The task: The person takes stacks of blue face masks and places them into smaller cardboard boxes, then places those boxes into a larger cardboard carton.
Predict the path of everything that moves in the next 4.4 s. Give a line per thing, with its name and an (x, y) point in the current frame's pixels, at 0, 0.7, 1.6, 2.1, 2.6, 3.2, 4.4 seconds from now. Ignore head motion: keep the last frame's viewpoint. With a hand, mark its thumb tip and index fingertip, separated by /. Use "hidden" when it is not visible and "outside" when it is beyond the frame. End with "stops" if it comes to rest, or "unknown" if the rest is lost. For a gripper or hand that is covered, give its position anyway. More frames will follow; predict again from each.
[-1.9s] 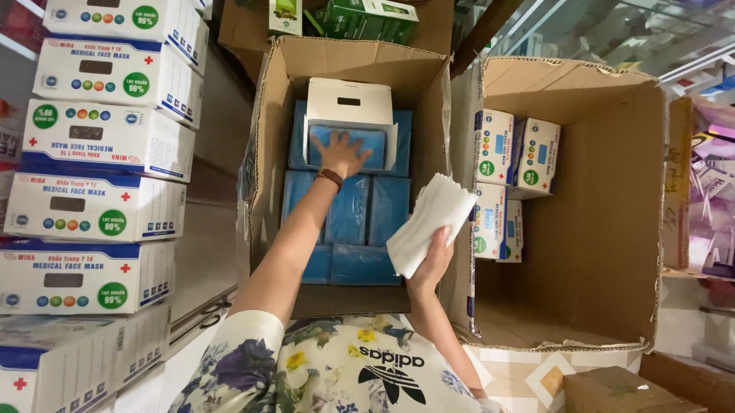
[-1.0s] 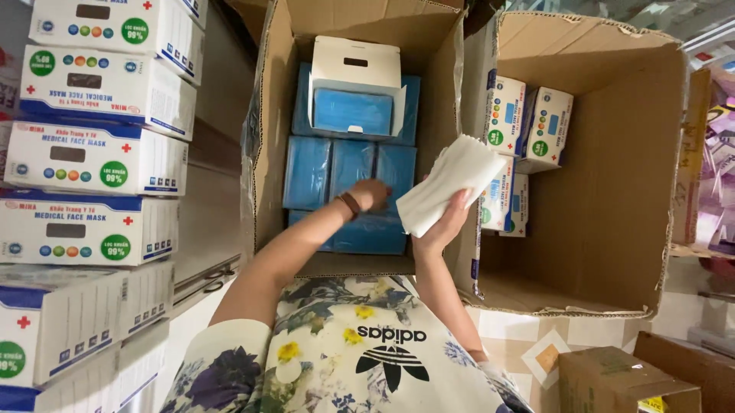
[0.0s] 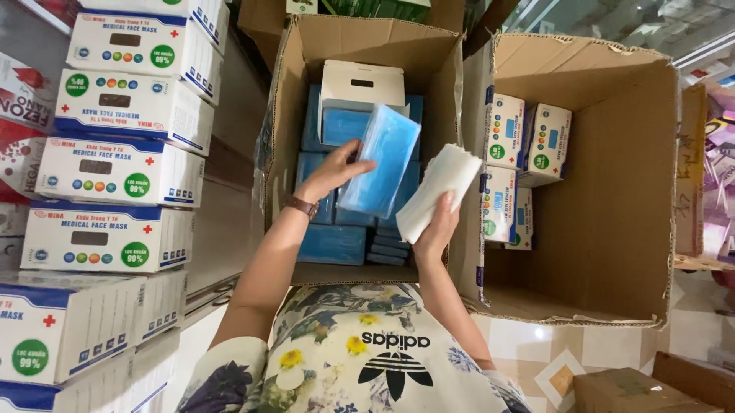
white folded tissue stack: (438, 192) (346, 204) (381, 121) (391, 157) (407, 150) (352, 157) (389, 153)
wrapped pack of blue masks: (380, 162) (358, 141) (351, 166) (367, 154) (340, 131) (323, 123) (355, 154)
left hand: (376, 168)/(374, 151) (328, 132)/(375, 136) (342, 136)/(377, 131) (356, 140)/(356, 113) (324, 125)/(340, 116) (316, 130)/(320, 104) (352, 147)/(362, 127)
right hand: (454, 195)/(449, 178) (329, 230)/(334, 194) (362, 135)/(385, 99) (391, 151)/(380, 142) (415, 147)/(407, 140) (336, 177)/(341, 141) (373, 156)/(388, 125)

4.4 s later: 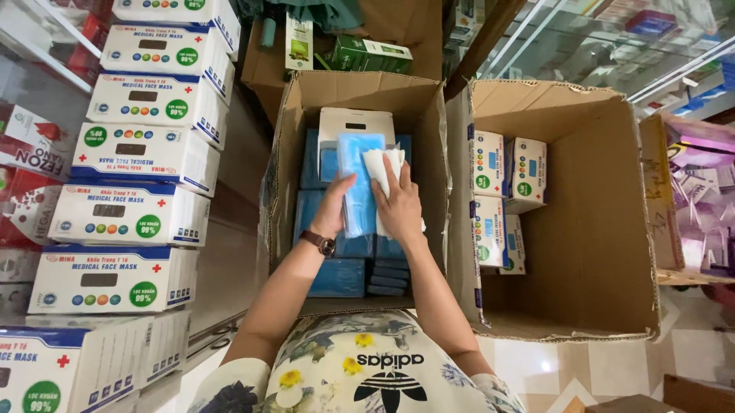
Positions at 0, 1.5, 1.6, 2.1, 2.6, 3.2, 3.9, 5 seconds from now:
white folded tissue stack: (388, 181) (439, 204) (438, 203) (441, 200) (443, 198) (450, 200) (446, 202) (341, 221)
wrapped pack of blue masks: (359, 182) (364, 157) (365, 157) (357, 151) (357, 150) (358, 154) (358, 154) hidden
wrapped pack of blue masks: hidden hidden hidden hidden hidden (393, 214) (404, 209) (354, 169)
left hand: (354, 177)/(361, 160) (361, 147)/(368, 143) (361, 145)/(366, 142) (381, 163)/(379, 150) (379, 156)/(374, 152) (388, 234)/(379, 216) (403, 217)/(396, 212) (317, 165)/(367, 161)
right hand: (374, 184)/(386, 156) (449, 199)/(450, 183) (448, 199)/(448, 183) (450, 197)/(449, 182) (452, 194)/(451, 180) (462, 199)/(462, 184) (455, 202)/(455, 189) (324, 247)/(321, 208)

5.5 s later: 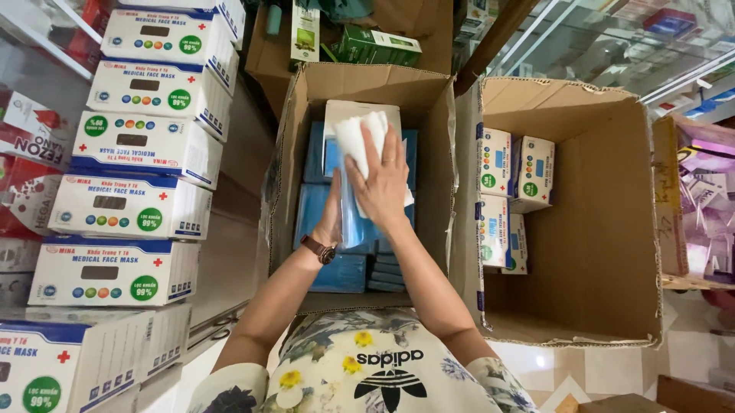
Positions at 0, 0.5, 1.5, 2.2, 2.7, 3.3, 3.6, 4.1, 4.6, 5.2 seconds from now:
white folded tissue stack: (367, 151) (368, 187) (384, 182) (331, 211) (380, 175) (415, 174) (456, 184) (458, 192) (453, 193) (451, 191)
wrapped pack of blue masks: (353, 201) (344, 170) (355, 183) (327, 163) (355, 214) (380, 207) (350, 159) (383, 147) (392, 158) (379, 153)
left hand: (336, 170)/(372, 164) (318, 164)/(350, 158) (350, 181)/(359, 166) (312, 164)/(349, 150) (347, 178)/(374, 168) (360, 181)/(375, 173) (322, 139)/(304, 106) (384, 139)/(332, 92) (383, 172)/(399, 130) (387, 186)/(392, 154)
right hand: (347, 163)/(363, 127) (355, 196)/(367, 167) (375, 186)/(386, 161) (314, 240)/(303, 205) (355, 186)/(371, 149) (407, 169)/(420, 149) (460, 178)/(461, 163) (471, 190)/(473, 172) (465, 189)/(470, 170) (462, 186)/(468, 169)

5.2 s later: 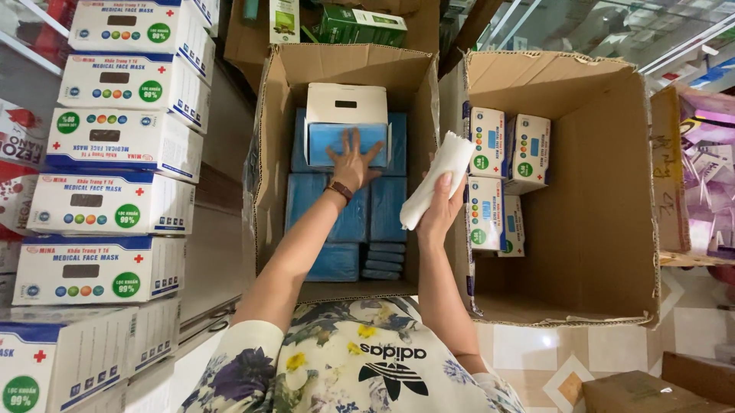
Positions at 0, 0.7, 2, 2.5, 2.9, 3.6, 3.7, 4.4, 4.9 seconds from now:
white folded tissue stack: (438, 179) (438, 177) (429, 178) (391, 185) (341, 203) (361, 151) (365, 153) (372, 187) (371, 173)
wrapped pack of blue masks: (350, 215) (350, 215) (361, 212) (366, 191) (324, 158) (340, 197) (340, 190) (329, 156) (291, 172)
left hand: (378, 175)/(382, 142) (380, 175)/(373, 146) (367, 210)/(361, 203) (367, 193)/(373, 169) (295, 162)/(352, 153) (330, 165)/(365, 154) (328, 166)/(362, 155) (292, 151)/(296, 127) (266, 154)/(305, 129)
right hand: (448, 173)/(456, 155) (447, 172)/(457, 154) (438, 171)/(440, 153) (384, 184)/(398, 159) (326, 228)/(328, 190) (342, 164)/(356, 127) (349, 165)/(366, 128) (355, 195)/(357, 168) (363, 176)/(365, 162)

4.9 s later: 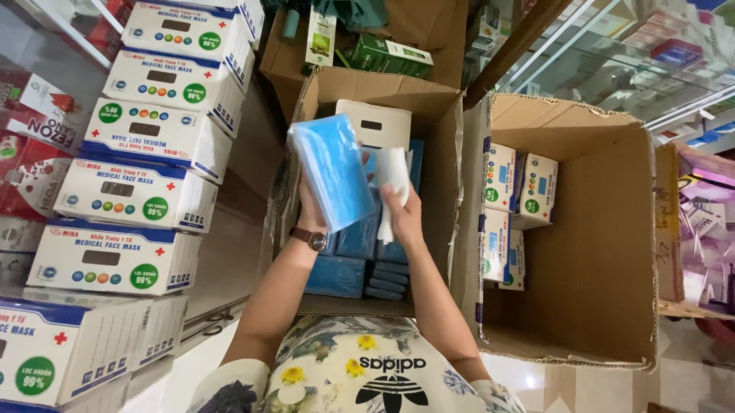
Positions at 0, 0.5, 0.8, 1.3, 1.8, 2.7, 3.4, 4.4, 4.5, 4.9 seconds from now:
white folded tissue stack: (392, 187) (344, 203) (398, 174) (367, 202) (388, 226) (398, 223) stops
white medical face mask box: (377, 138) (377, 138) (377, 138) (377, 138) (377, 138) (377, 138) (377, 138) (385, 162) (385, 175) (385, 182)
wrapped pack of blue masks: (334, 172) (355, 164) (369, 209) (325, 158) (312, 157) (397, 142) (375, 163) (379, 177) (380, 188) (382, 197)
left hand: (302, 156)/(340, 138) (332, 165)/(371, 158) (360, 180)/(384, 174) (286, 160)/(336, 135) (286, 152)/(317, 128) (380, 181)/(362, 166) (376, 194)/(373, 181) (338, 181)/(340, 174) (339, 190)/(342, 186) (342, 202)/(354, 173)
right hand: (386, 188)/(387, 175) (320, 230)/(315, 194) (374, 182)/(394, 147) (331, 229)/(332, 190) (370, 235)/(363, 215) (424, 153)/(432, 145) (413, 160)/(404, 147) (426, 183)/(422, 155) (425, 188)/(420, 166) (423, 198)/(419, 179)

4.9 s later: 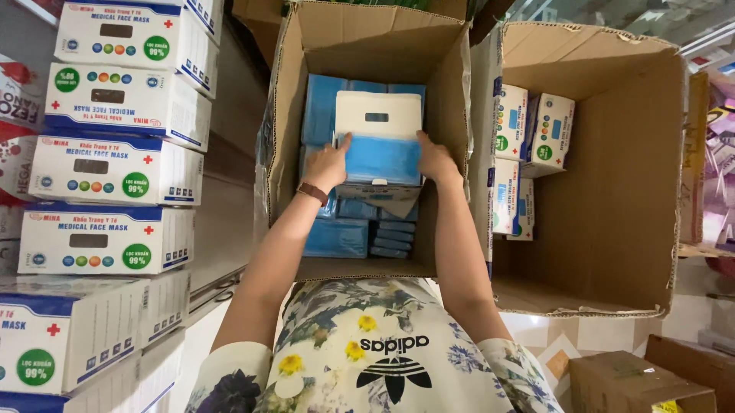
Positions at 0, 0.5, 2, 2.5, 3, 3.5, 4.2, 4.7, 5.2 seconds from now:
white medical face mask box: (378, 151) (378, 159) (380, 152) (380, 157) (376, 161) (373, 165) (379, 166) stops
left hand: (337, 166)/(348, 133) (339, 163)/(345, 147) (353, 168)/(362, 131) (365, 183)/(372, 152) (365, 202)/(379, 173) (374, 204)/(378, 185) (374, 207)/(376, 192) (357, 189)/(348, 181) (348, 197)/(344, 178)
right hand: (425, 156)/(420, 135) (410, 181)/(408, 148) (403, 157)/(423, 133) (407, 138)/(431, 129) (444, 112)/(431, 129) (390, 179)/(388, 151) (396, 194)/(380, 153) (402, 195)/(377, 155) (388, 200)/(369, 150)

